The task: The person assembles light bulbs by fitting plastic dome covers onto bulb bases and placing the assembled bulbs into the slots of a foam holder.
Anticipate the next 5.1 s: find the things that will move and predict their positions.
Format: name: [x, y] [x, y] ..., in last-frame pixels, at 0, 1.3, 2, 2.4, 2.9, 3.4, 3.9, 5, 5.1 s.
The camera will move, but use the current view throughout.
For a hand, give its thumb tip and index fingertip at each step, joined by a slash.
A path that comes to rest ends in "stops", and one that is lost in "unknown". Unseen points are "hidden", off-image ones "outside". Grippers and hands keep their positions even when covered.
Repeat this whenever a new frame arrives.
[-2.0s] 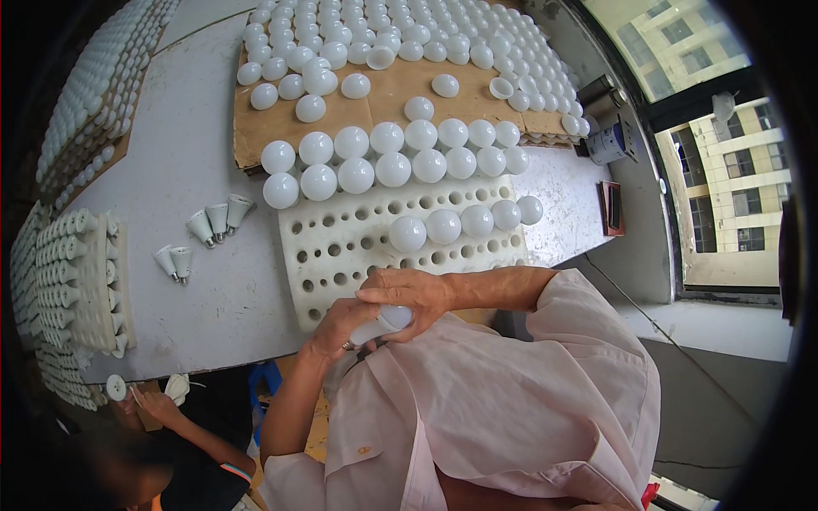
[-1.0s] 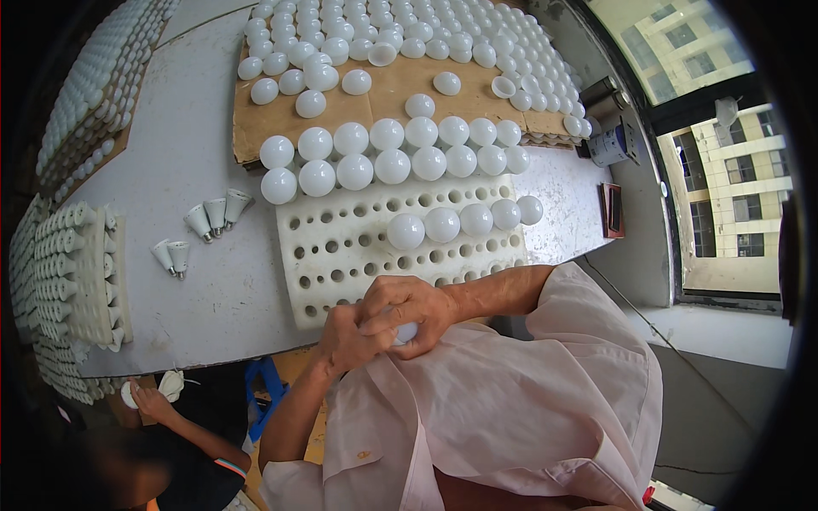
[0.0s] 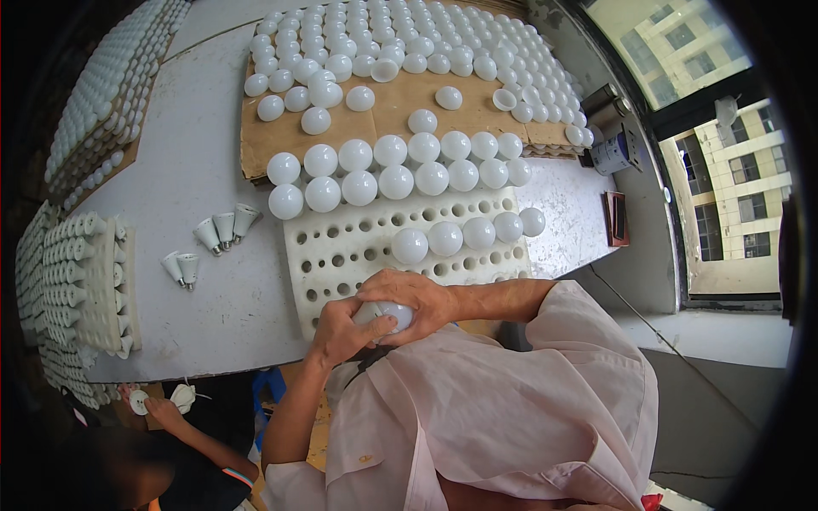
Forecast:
white LED bulb: [385, 317] [397, 336] [400, 336] [395, 329] [394, 331] [395, 336] [379, 307] [373, 248] [373, 248]
left hand: [389, 318]/[383, 311] [397, 334]/[393, 326] [396, 333]/[390, 331] [398, 341]/[384, 332] [396, 341]/[381, 331] [399, 345]/[391, 325] [375, 306]/[386, 316] [255, 272]/[241, 253] [262, 277]/[249, 260]
right hand: [384, 341]/[360, 299] [391, 353]/[370, 325] [390, 351]/[380, 334] [387, 347]/[374, 328] [388, 345]/[371, 329] [388, 349]/[366, 333] [379, 328]/[361, 289] [340, 134]/[332, 115] [329, 136]/[318, 115]

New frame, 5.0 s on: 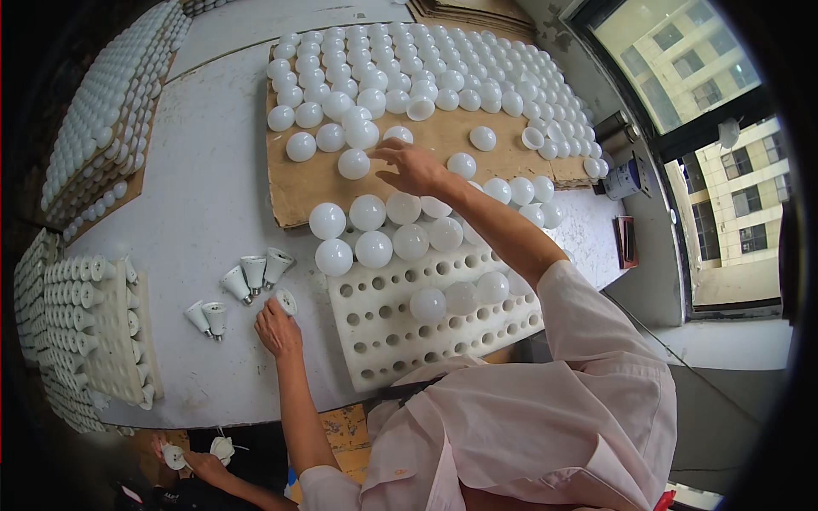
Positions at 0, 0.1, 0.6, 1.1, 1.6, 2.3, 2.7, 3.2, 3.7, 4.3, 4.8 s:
white plastic dome cover: [354, 164] [350, 163] [424, 207] [455, 313] [440, 349] [450, 386] [432, 373] [410, 318] [386, 315] stops
white plastic dome cover: [330, 137] [330, 137] [330, 137] [330, 137] [330, 137] [330, 137] [330, 137] [330, 137] [330, 137] [352, 141] [443, 314]
white LED bulb base: [285, 301] [292, 305] [327, 337] [463, 374] [458, 393] [464, 433] [420, 408] hidden hidden hidden hidden
white LED bulb base: hidden hidden [262, 304] [262, 304] [262, 304] [262, 304] [262, 304] [262, 304] [275, 303] [295, 337] [410, 355]
left hand: [285, 320]/[269, 301] [294, 325]/[278, 309] [332, 335]/[319, 320] [424, 366]/[422, 340] [431, 379]/[419, 364] [446, 402]/[433, 384] [430, 385]/[419, 374] [347, 346]/[341, 337] [280, 323]/[261, 307] [312, 344]/[292, 333] [416, 367]/[407, 338]
right hand: [379, 180]/[369, 159] [363, 180]/[349, 156] [428, 230]/[408, 181] [466, 331]/[425, 287] [441, 379]/[412, 331] [437, 403]/[429, 392] [420, 387]/[405, 372] [406, 340]/[391, 314] [355, 212]/[348, 185] [352, 167]/[352, 130] [448, 340]/[416, 284]

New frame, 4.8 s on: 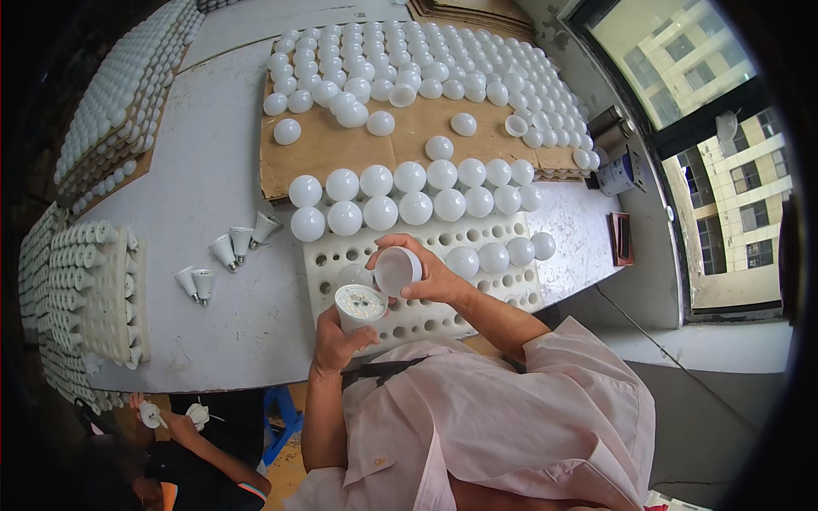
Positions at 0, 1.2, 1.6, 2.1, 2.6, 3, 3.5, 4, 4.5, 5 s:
white plastic dome cover: [397, 271] [400, 349] [392, 333] [371, 317] [359, 306] [375, 318] [342, 302] [326, 278] [316, 287] [316, 287]
white plastic dome cover: [344, 103] [344, 103] [344, 103] [344, 103] [344, 103] [344, 103] [344, 103] [344, 103] [344, 103] [373, 115]
white LED bulb base: [360, 308] [374, 358] [370, 362] [352, 335] [338, 329] [356, 341] [333, 335] hidden hidden hidden
white LED bulb base: hidden [242, 270] [242, 270] [242, 270] [242, 270] [242, 270] [242, 270] [242, 270] [259, 267] [251, 298]
left hand: [373, 328]/[371, 302] [397, 361]/[385, 345] [381, 339]/[387, 349] [351, 305]/[359, 319] [360, 335]/[347, 323] [380, 339]/[373, 329] [315, 315]/[350, 321] [270, 296]/[252, 287] [276, 286]/[255, 273] [273, 304]/[262, 295]
right hand: [401, 298]/[378, 245] [385, 364]/[361, 338] [383, 352]/[372, 340] [352, 302]/[350, 308] [342, 303]/[338, 303] [364, 313]/[356, 321] [344, 315]/[331, 282] [331, 297]/[312, 271] [351, 136]/[360, 105] [375, 118]/[377, 104]

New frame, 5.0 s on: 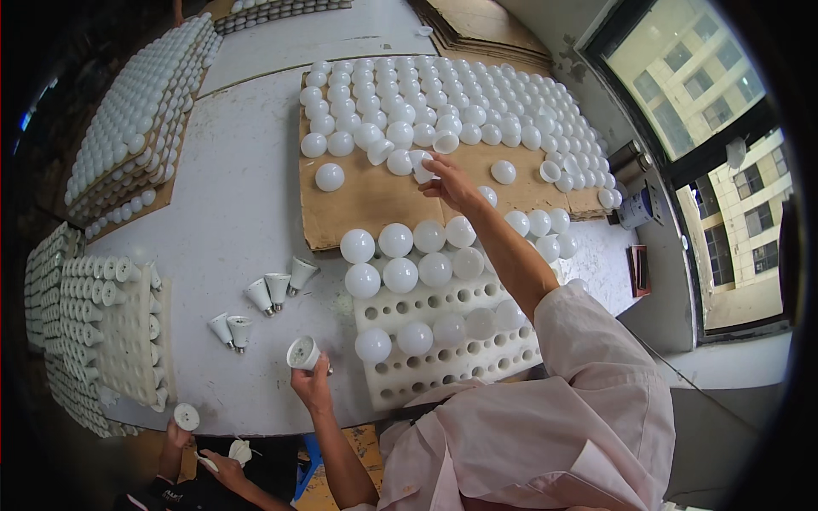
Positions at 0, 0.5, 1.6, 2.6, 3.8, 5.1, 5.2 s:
white plastic dome cover: [424, 167] [481, 327] [489, 396] [562, 341] hidden [584, 320] [584, 320]
white plastic dome cover: [550, 171] [550, 171] [550, 171] [550, 171] [539, 162] [483, 380] [483, 380]
white LED bulb base: [304, 355] [456, 372] [494, 409] [559, 348] hidden hidden hidden
white LED bulb base: hidden [381, 427] [381, 427] [381, 427] [381, 427] [494, 449] [495, 449]
left hand: [321, 356]/[307, 345] [446, 382]/[436, 352] [478, 410]/[462, 392] [423, 365]/[430, 365] [328, 391]/[309, 383] [447, 414]/[447, 390] [447, 414]/[447, 391]
right hand: [426, 170]/[423, 152] [493, 337]/[447, 299] [473, 414]/[459, 388] [536, 355]/[558, 320] [531, 175]/[542, 151] [484, 390]/[452, 345] [484, 390]/[452, 346]

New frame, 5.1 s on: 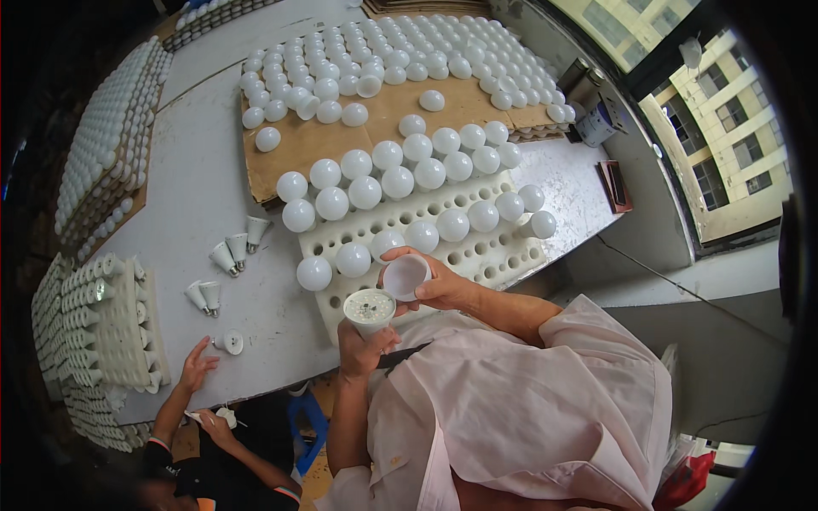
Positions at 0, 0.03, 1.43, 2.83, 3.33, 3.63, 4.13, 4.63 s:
white plastic dome cover: [406, 277] [407, 278] [424, 324] hidden hidden [520, 234] stops
white plastic dome cover: [432, 100] [432, 100] [432, 100] [434, 103] [468, 139] [438, 182] [400, 245] [399, 283]
white LED bulb base: [369, 313] [370, 313] [394, 330] hidden hidden hidden hidden hidden
white LED bulb base: [230, 344] [230, 344] [230, 344] [230, 344] [217, 278] [229, 288] [386, 346] [384, 344]
left hand: [387, 329]/[391, 308] [388, 329]/[391, 308] [410, 343]/[405, 337] [247, 303]/[225, 298] [246, 292]/[228, 295] [253, 289]/[244, 295] [355, 307]/[365, 273] [373, 321]/[375, 309]
right hand: [417, 293]/[383, 257] [418, 294]/[384, 258] [407, 344]/[400, 325] [438, 119]/[437, 95] [467, 152]/[462, 131] [437, 210]/[431, 165] [411, 264]/[378, 210] [399, 322]/[370, 257]

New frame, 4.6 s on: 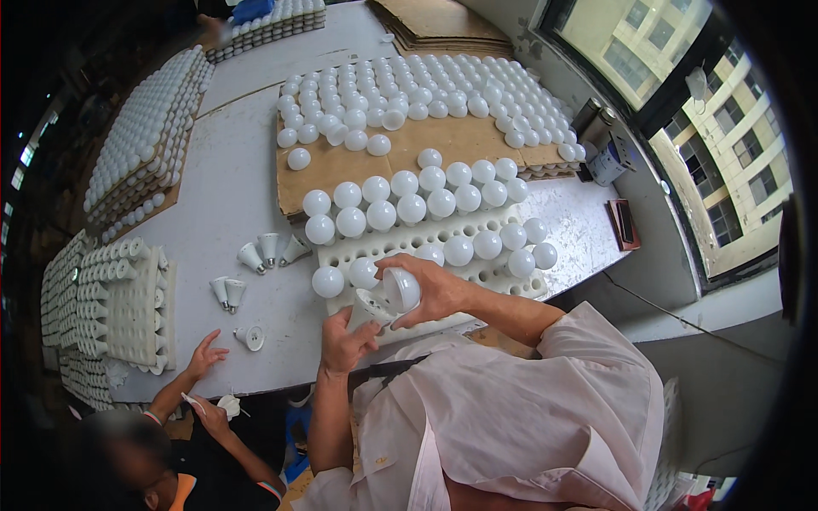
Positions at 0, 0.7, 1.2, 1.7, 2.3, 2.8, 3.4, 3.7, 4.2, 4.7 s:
white plastic dome cover: [400, 290] [398, 322] [409, 314] [405, 308] [412, 314] [415, 315] [428, 334] [421, 328] [497, 273] [494, 269]
white LED bulb base: [371, 310] [375, 329] [388, 334] [393, 320] [400, 326] [404, 326] [410, 337] [406, 331] hidden hidden
left hand: [375, 325]/[378, 317] [388, 340]/[385, 337] [389, 324]/[402, 333] [413, 325]/[395, 325] [420, 333]/[404, 329] [424, 328]/[414, 324] [433, 342]/[416, 331] [423, 331]/[417, 335] [382, 316]/[385, 318] [340, 334]/[338, 332]
right hand: [398, 328]/[377, 267] [395, 345]/[374, 306] [397, 339]/[387, 320] [400, 299]/[389, 307] [413, 309]/[398, 315] [420, 317]/[403, 315] [419, 350]/[399, 331] [417, 348]/[402, 321] [486, 294]/[488, 265] [467, 186]/[469, 170]

